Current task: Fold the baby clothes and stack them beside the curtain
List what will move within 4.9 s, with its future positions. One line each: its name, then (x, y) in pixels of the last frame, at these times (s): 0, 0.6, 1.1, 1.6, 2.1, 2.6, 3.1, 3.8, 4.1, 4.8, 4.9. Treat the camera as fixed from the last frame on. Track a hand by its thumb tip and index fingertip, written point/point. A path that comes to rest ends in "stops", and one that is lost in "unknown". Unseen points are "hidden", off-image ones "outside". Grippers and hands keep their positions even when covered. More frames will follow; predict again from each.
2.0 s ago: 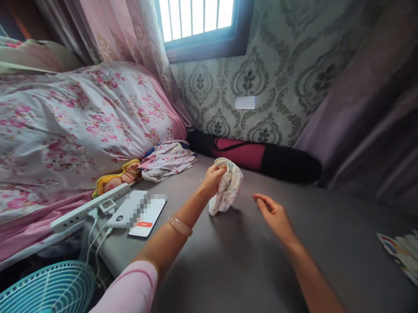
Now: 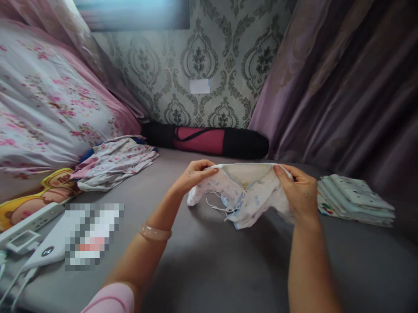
white baby shirt with blue trim: (243, 193) (242, 195) (232, 169) (233, 175) (239, 189) (237, 185) (237, 181) (236, 174) (241, 161) (254, 294) (240, 274)
left hand: (219, 170)/(217, 171) (221, 167)/(218, 169) (213, 131)/(210, 132) (218, 142)/(215, 145) (221, 147)/(219, 150) (221, 146)/(217, 152) (219, 154)/(215, 157) (216, 141)/(212, 143) (214, 131)/(210, 128) (192, 168)/(191, 166) (202, 175)/(199, 177)
right hand: (276, 168)/(273, 166) (265, 173)/(262, 171) (266, 141)/(263, 141) (259, 161)/(259, 159) (262, 157)/(258, 157) (265, 160)/(261, 159) (267, 158)/(264, 157) (267, 145)/(265, 147) (285, 132)/(277, 133) (337, 188)/(315, 185) (293, 188)/(284, 189)

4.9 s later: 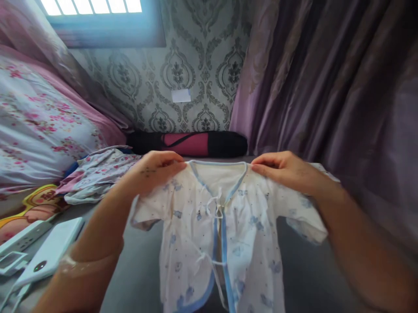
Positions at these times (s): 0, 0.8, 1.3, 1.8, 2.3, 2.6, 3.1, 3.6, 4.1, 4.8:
white baby shirt with blue trim: (221, 235) (219, 218) (218, 207) (222, 206) (216, 205) (217, 205) stops
left hand: (187, 168)/(186, 171) (201, 182)/(199, 184) (203, 177)/(200, 178) (220, 182)/(223, 180) (238, 189)/(237, 183) (240, 189)/(236, 183) (241, 189)/(237, 182) (243, 191)/(236, 182) stops
right hand: (252, 168)/(250, 172) (231, 183)/(231, 186) (231, 179)/(232, 180) (246, 181)/(244, 184) (243, 184)/(242, 182) (252, 190)/(256, 190) (269, 182)/(270, 183) (273, 187)/(277, 189) (253, 182)/(251, 178) (246, 189)/(250, 183)

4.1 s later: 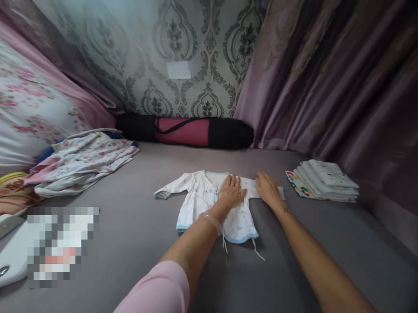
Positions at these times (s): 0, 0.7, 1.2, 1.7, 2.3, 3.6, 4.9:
left hand: (246, 190)/(239, 178) (246, 190)/(239, 178) (246, 189)/(239, 178) (185, 173)/(183, 166) (169, 194)/(166, 189) (157, 181)/(153, 182) (153, 181)/(156, 181)
right hand: (257, 180)/(255, 174) (249, 186)/(253, 180) (272, 192)/(277, 185) (279, 187)/(281, 182) (209, 179)/(210, 180) (199, 171)/(198, 173) (192, 180)/(197, 172)

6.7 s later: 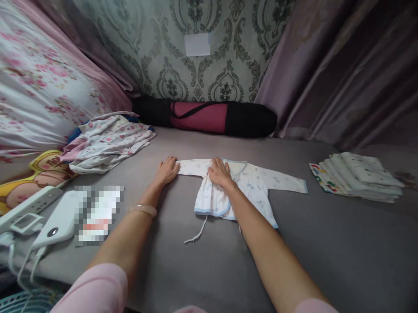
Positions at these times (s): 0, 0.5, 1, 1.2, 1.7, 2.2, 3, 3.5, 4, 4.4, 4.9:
left hand: (179, 164)/(177, 158) (211, 182)/(212, 182) (229, 207)/(225, 203) (228, 208)/(226, 205) (202, 238)/(198, 239) (217, 219)/(214, 224) (231, 209)/(227, 205) (230, 207)/(226, 204) (227, 198)/(226, 202) (234, 205)/(235, 210) (201, 189)/(199, 192)
right hand: (210, 166)/(212, 159) (240, 184)/(239, 191) (237, 208)/(240, 210) (237, 199)/(235, 195) (251, 181)/(246, 180) (241, 204)/(250, 214) (243, 201)/(251, 206) (240, 199)/(249, 205) (239, 196)/(247, 202) (235, 197)/(242, 203) (230, 206)/(232, 211)

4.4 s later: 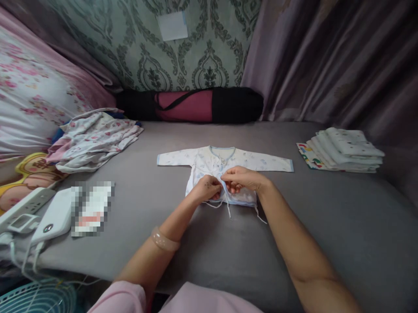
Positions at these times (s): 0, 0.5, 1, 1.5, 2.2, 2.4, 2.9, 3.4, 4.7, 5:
left hand: (221, 189)/(222, 193) (188, 177)/(188, 180) (192, 185)/(187, 183) (219, 186)/(215, 188) (218, 189)/(217, 195) (220, 189)/(217, 194) (220, 188)/(218, 192) (217, 188)/(216, 192) (213, 191)/(211, 194) (215, 197)/(230, 186)
right hand: (219, 181)/(226, 186) (217, 190)/(219, 194) (217, 192)/(219, 195) (222, 157)/(224, 162) (222, 158)/(224, 161) (228, 158)/(223, 160) (230, 159)/(228, 158) (226, 158)/(224, 156) (258, 203)/(263, 210) (256, 202)/(262, 212)

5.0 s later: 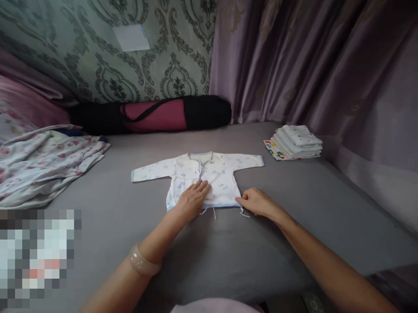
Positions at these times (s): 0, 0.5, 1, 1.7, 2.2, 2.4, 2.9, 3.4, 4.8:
left hand: (199, 203)/(212, 190) (215, 170)/(223, 169) (220, 165)/(224, 163) (223, 169)/(225, 164) unknown
right hand: (237, 199)/(244, 207) (228, 177)/(224, 179) (214, 188)/(214, 174) (203, 220)/(193, 214) (211, 212)/(203, 196) (209, 202)/(198, 198) (198, 191)/(199, 177) (195, 252)/(188, 223) (172, 195)/(174, 178)

